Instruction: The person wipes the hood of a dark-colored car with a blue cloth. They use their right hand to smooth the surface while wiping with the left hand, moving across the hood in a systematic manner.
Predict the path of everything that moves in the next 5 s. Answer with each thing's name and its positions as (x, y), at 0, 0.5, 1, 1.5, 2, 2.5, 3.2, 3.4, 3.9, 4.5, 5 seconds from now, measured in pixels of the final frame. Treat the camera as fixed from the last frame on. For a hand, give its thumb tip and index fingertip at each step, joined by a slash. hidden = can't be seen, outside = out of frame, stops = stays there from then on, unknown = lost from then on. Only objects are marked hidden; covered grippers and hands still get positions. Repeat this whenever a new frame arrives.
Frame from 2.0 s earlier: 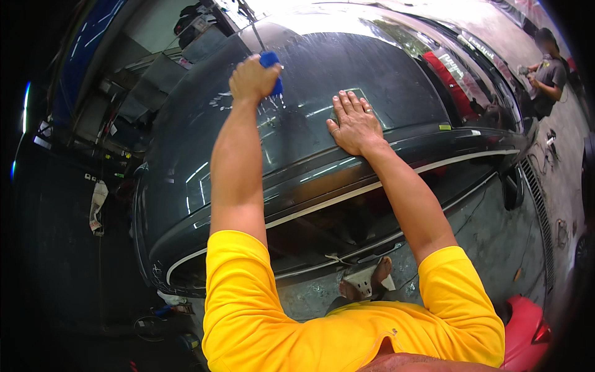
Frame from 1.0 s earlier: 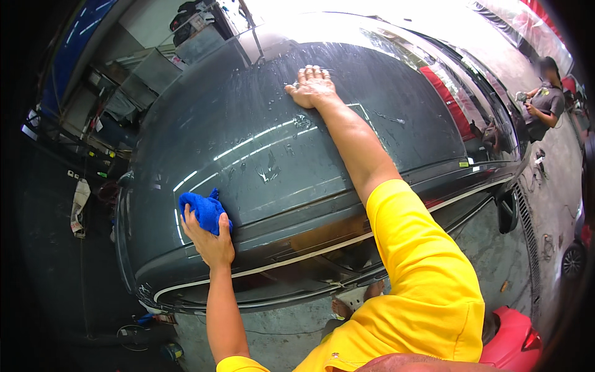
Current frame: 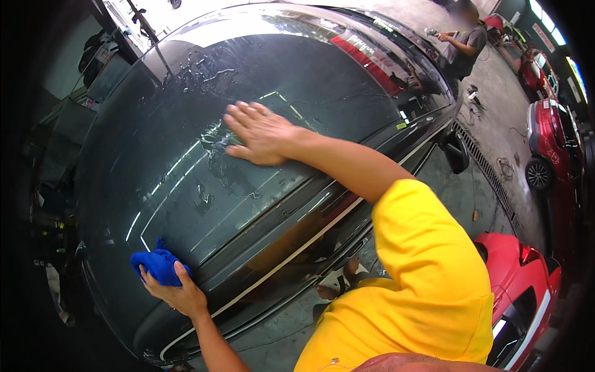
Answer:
blue cloth: (160, 265) (158, 262) (159, 261) (154, 253) (155, 252) (154, 252) (156, 250) (158, 250) (160, 249) (156, 250) (158, 255)
left hand: (175, 264)/(146, 268) (172, 262)/(142, 264) (173, 260)/(141, 261) (173, 248)/(137, 252) (180, 247)/(146, 253) (173, 248)/(143, 252) (171, 247)/(144, 252) (174, 248)/(146, 251) (178, 246)/(148, 250) (173, 249)/(145, 252) (173, 252)/(146, 256)
right hand: (231, 149)/(231, 113) (277, 99)/(284, 74) (259, 58)/(276, 41) (294, 91)/(304, 69) (300, 107)/(311, 80) (290, 113)/(302, 87) (291, 115)/(303, 91) unknown

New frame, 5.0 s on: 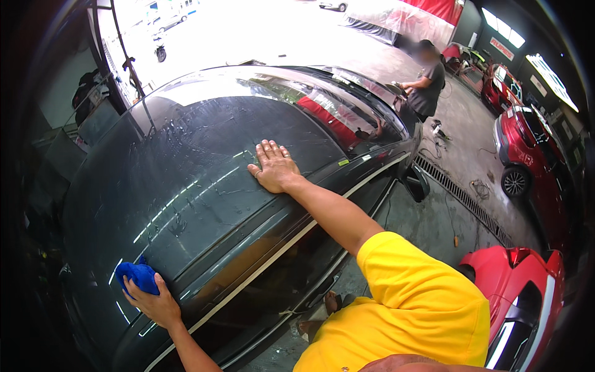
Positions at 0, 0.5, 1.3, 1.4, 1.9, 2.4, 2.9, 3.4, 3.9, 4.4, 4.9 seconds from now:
blue cloth: (139, 277) (139, 277) (184, 244) (184, 245) (185, 248) (186, 248) (184, 244) (186, 252) (188, 259) (189, 252) (184, 259)
gray-green sandpaper sheet: hidden hidden (295, 168) (292, 161) (284, 157) (275, 152) hidden hidden hidden (281, 149) hidden
left hand: (152, 276)/(128, 277) (153, 277)/(128, 276) (212, 247)/(177, 238) (212, 249)/(177, 240) (210, 254)/(175, 243) (213, 253)/(180, 245) (209, 249)/(176, 240) (213, 257)/(179, 247) (213, 265)/(178, 253) (216, 260)/(181, 248) (211, 268)/(176, 257)
right hand: (251, 165)/(260, 144) (252, 165)/(262, 143) (289, 187)/(284, 164) (285, 183)/(282, 159) (223, 114)/(232, 101) (276, 174)/(269, 153) (228, 134)/(231, 119) (263, 172)/(254, 151) (203, 108)/(210, 98) (287, 173)/(279, 151) (215, 101)/(223, 92)

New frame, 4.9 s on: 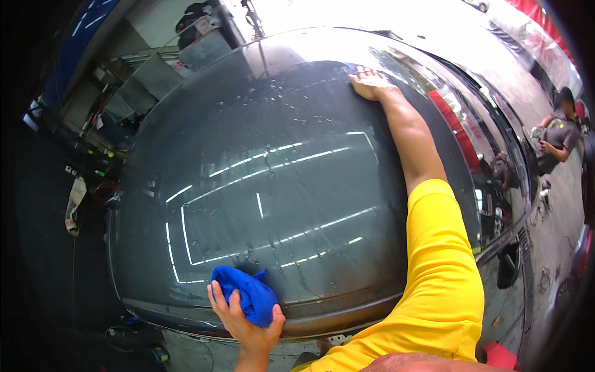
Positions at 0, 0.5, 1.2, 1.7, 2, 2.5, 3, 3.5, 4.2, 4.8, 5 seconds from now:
blue cloth: (244, 293) (249, 299) (248, 298) (241, 300) (246, 301) (241, 300) (244, 286) (244, 285) (242, 273) stops
gray-green sandpaper sheet: hidden hidden hidden hidden hidden hidden hidden hidden (432, 218) (449, 220) (454, 220)
left hand: (273, 309)/(235, 292) (274, 313)/(238, 296) (272, 313)/(233, 295) (267, 315)/(225, 295) (271, 315)/(230, 297) (268, 315)/(226, 294) (265, 294)/(231, 279) (267, 292)/(231, 278) (266, 282)/(226, 266) (266, 280)/(229, 265) (269, 278)/(232, 263)
right hand: (350, 77)/(361, 67) (414, 184)/(416, 151) (416, 135)/(420, 114) (387, 74)/(396, 69) (419, 127)/(423, 110) (388, 77)/(399, 70) (435, 160)/(444, 137) (429, 157)/(441, 135) (390, 245)/(421, 205) (409, 211)/(445, 199) (423, 204)/(456, 199)

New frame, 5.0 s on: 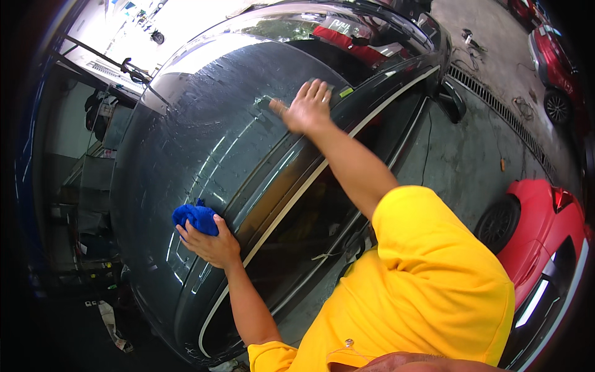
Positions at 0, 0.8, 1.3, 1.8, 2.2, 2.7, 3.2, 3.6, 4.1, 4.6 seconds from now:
blue cloth: (196, 219) (197, 217) (197, 219) (195, 218) (196, 226) (196, 226) (196, 226) (196, 226) (212, 201) (200, 200)
gray-green sandpaper sheet: (318, 91) hidden hidden (234, 147) hidden hidden hidden hidden hidden hidden
left hand: (215, 216)/(186, 219) (216, 215)/(187, 218) (219, 216)/(189, 219) (220, 210)/(189, 214) (240, 251)/(228, 248) outside outside (228, 243)/(201, 241) (222, 204)/(199, 193) (212, 203)/(186, 184)
right hand: (276, 98)/(311, 78) (242, 124)/(266, 93) (236, 128)/(256, 98) (225, 185)/(225, 147) unknown

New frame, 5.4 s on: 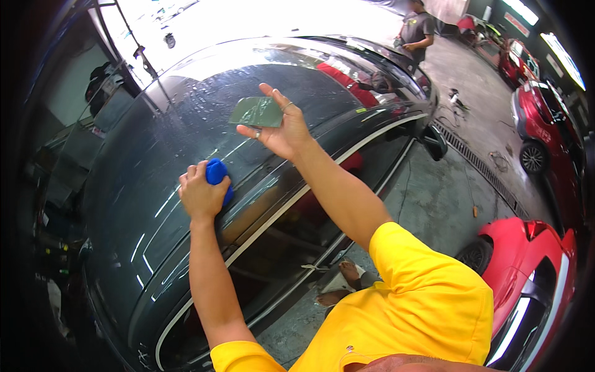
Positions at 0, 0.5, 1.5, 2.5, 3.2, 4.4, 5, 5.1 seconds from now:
blue cloth: (218, 177) (211, 138) (151, 253) (156, 250) stops
gray-green sandpaper sheet: (258, 112) (236, 134) (203, 174) hidden hidden hidden hidden (176, 212)
left hand: (227, 177)/(209, 160) (216, 136)/(199, 131) (166, 248)/(130, 254) (175, 252)/(136, 247) stops
right hand: (277, 93)/(260, 88) (219, 180)/(206, 167) (206, 205)/(195, 178) (167, 191)/(163, 167) (139, 164)/(143, 144) (162, 220)/(150, 199) (167, 223)/(155, 197) (185, 237)/(169, 210)

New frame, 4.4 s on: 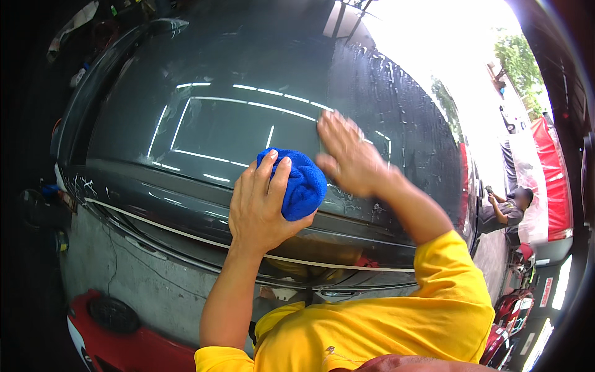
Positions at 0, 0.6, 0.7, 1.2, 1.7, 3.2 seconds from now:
blue cloth: (297, 183) (298, 179) (295, 181) (289, 183) (289, 185) (322, 89)
left hand: (305, 206)/(290, 158) (303, 199)/(287, 153) (301, 199)/(287, 153) (298, 202)/(283, 154) (297, 202)/(283, 156) (329, 90)/(309, 62)
right hand: (320, 156)/(327, 117) (322, 165)/(336, 126) (328, 204)/(339, 160) (338, 75)/(357, 65) (352, 102)/(369, 85) (293, 116)/(320, 89)

